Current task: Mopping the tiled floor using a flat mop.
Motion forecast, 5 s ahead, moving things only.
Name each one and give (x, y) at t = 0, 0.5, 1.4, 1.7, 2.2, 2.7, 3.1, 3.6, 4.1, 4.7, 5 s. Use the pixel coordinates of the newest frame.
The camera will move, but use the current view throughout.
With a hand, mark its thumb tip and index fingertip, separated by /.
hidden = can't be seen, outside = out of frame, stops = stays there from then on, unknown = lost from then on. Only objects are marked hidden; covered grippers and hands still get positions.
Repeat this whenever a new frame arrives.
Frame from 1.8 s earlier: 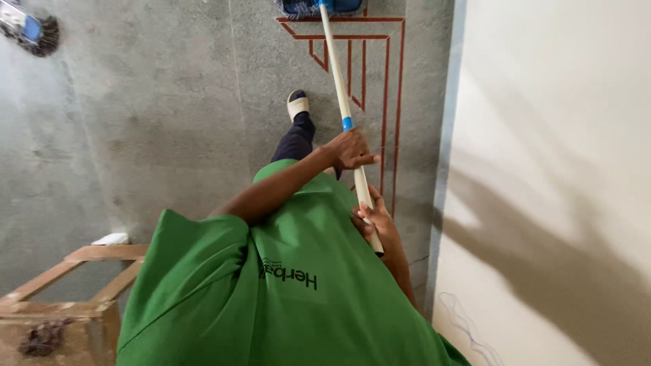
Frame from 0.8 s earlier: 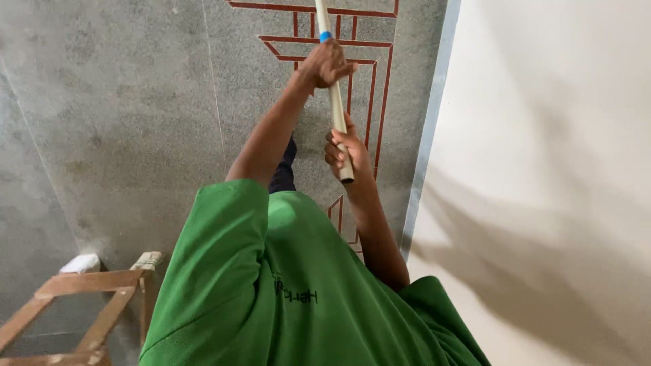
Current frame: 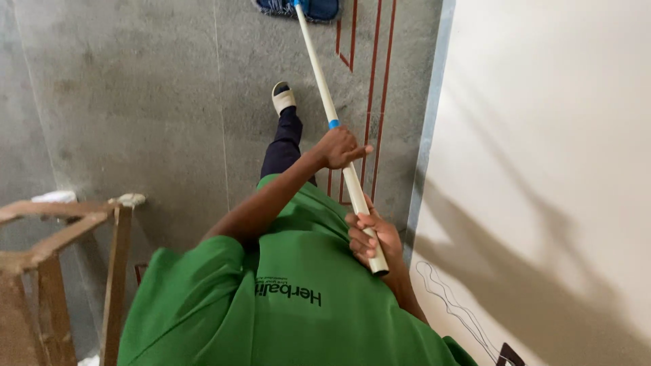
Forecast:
flat mop with white handle and blue head: (334, 125) (320, 77) outside (282, 4) (269, 136) (264, 106) outside outside (216, 78) (184, 132) (172, 36)
left hand: (367, 149)/(341, 154) (352, 104)/(324, 111) outside (311, 43)/(301, 48) (303, 155)/(296, 156) (300, 138)/(297, 137) outside outside (253, 108)/(240, 113) (226, 158)/(209, 161) (215, 77)/(202, 82)
right hand: (364, 217)/(356, 191) (340, 161)/(338, 143) outside (300, 85)/(295, 68) (291, 222)/(284, 200) (282, 196)/(277, 175) (232, 19)/(238, 2) outside (227, 170)/(237, 147) (192, 229)/(203, 198) (164, 132)/(184, 108)

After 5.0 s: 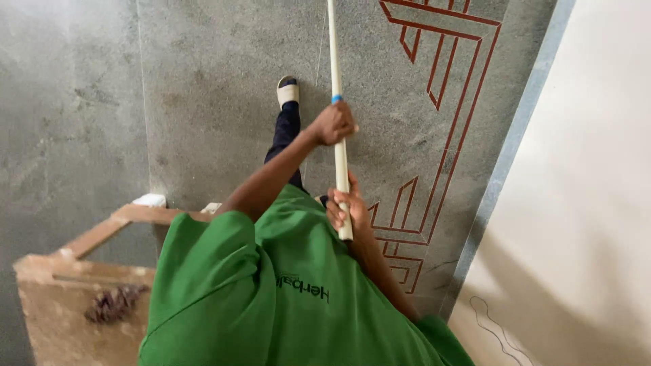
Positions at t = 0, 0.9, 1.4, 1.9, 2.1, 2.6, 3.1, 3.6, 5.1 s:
flat mop with white handle and blue head: (338, 100) outside (302, 163) (289, 179) (281, 125) outside (261, 9) (256, 170) outside
left hand: (355, 131)/(340, 132) (339, 4)/(334, 8) (322, 178)/(321, 170) (313, 194)/(304, 195) (305, 149)/(295, 152) outside (288, 40)/(283, 43) (282, 185)/(276, 194) outside
right hand: (338, 193)/(345, 167) (329, 63)/(318, 74) (306, 250)/(311, 223) (292, 275)/(299, 246) (283, 219)/(292, 191) (248, 28)/(261, 4) (260, 103)/(273, 81) (268, 256)/(273, 232) outside

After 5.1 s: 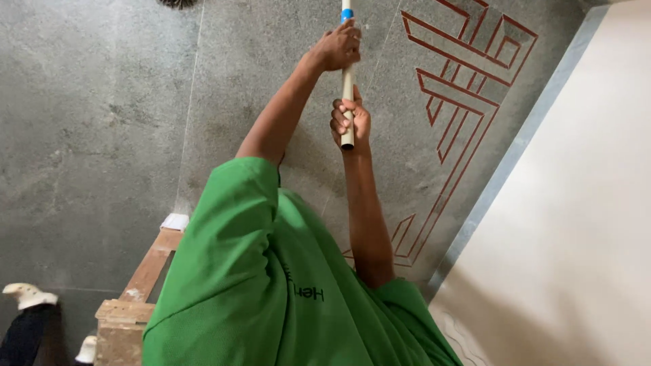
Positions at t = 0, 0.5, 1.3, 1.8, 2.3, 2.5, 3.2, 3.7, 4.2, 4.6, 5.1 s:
flat mop with white handle and blue head: (348, 22) (331, 107) (303, 214) (294, 202) (297, 127) (300, 50) (286, 12) (238, 149) (216, 190) (193, 154) outside
left hand: (359, 58)/(356, 54) (342, 131)/(338, 128) (318, 226)/(311, 222) (311, 216)/(304, 214) (309, 158)/(304, 157) (313, 87)/(306, 85) (309, 42)/(299, 41) (265, 157)/(258, 158) (240, 203)/(232, 200) (218, 176)/(211, 178) outside/(168, 9)
right hand: (348, 103)/(351, 82) (332, 178)/(332, 161) (308, 285)/(308, 265) (290, 279)/(296, 253) (293, 204)/(302, 182) (293, 139)/(307, 114) (276, 97)/(284, 78) (232, 225)/(239, 203) (203, 275)/(219, 247) (180, 249)/(201, 217) (129, 69)/(159, 45)

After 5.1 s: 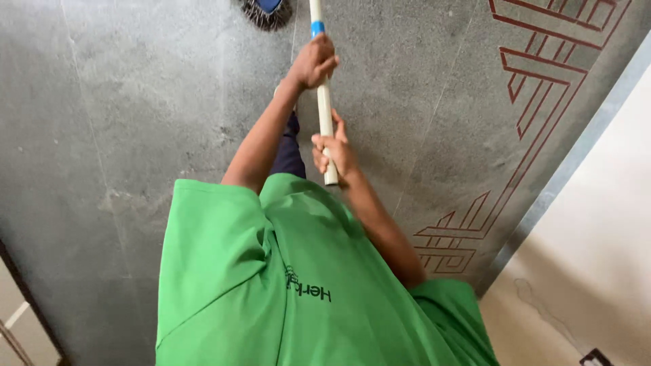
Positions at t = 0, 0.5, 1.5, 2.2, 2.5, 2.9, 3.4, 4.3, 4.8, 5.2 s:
flat mop with white handle and blue head: (317, 30) (316, 27) (309, 218) (309, 136) (311, 50) (305, 14) (286, 12) (331, 181) (338, 232) (331, 192)
left hand: (337, 61)/(325, 72) (340, 54)/(327, 69) (329, 220)/(319, 220) (330, 146)/(324, 149) (342, 84)/(334, 85) (342, 34)/(330, 49) (320, 39)/(308, 54) (347, 159)/(337, 163) (349, 226)/(343, 227) (341, 196)/(336, 200)
right hand: (316, 139)/(328, 110) (317, 138)/(328, 108) (314, 288)/(316, 264) (307, 220)/(319, 195) (311, 160)/(324, 133) (305, 126)/(321, 95) (273, 126)/(293, 96) (331, 231)/(338, 205) (344, 312)/(349, 279) (330, 269)/(338, 243)

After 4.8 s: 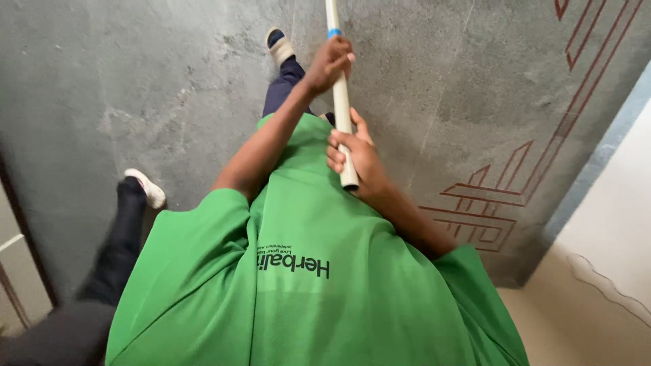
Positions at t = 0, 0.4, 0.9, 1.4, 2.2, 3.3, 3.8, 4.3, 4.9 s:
flat mop with white handle and blue head: (335, 36) outside outside outside (246, 76) outside outside (173, 21) (141, 4)
left hand: (352, 58)/(346, 69) (342, 12)/(336, 28) outside outside (276, 96)/(269, 109) outside outside (219, 54)/(216, 65) (178, 42)/(178, 58)
right hand: (338, 137)/(348, 109) (321, 79)/(334, 61) outside outside (240, 169)/(253, 144) outside outside (174, 120)/(186, 97) (136, 107)/(162, 89)

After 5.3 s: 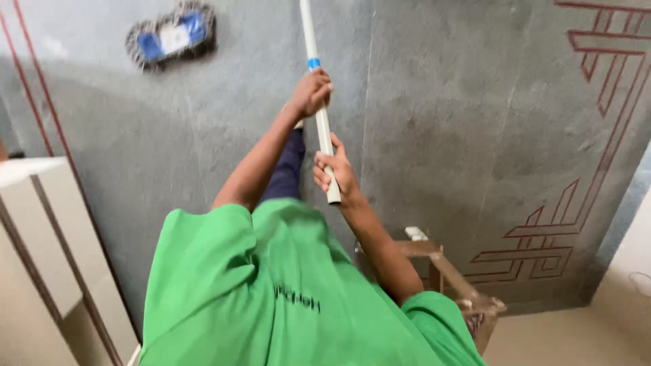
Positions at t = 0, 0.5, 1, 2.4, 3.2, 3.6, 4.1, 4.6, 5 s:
flat mop with white handle and blue head: (314, 64) (312, 27) (307, 102) (316, 302) (270, 326) outside outside outside (230, 327)
left hand: (332, 89)/(324, 102) outside/(316, 11) (323, 120)/(317, 132) (321, 270)/(306, 256) (288, 267)/(285, 256) outside/(273, 355) outside (275, 331)/(262, 321) (265, 265)/(256, 256)
right hand: (321, 156)/(329, 134) (315, 63)/(321, 42) (313, 190)/(321, 164) outside outside outside outside outside outside

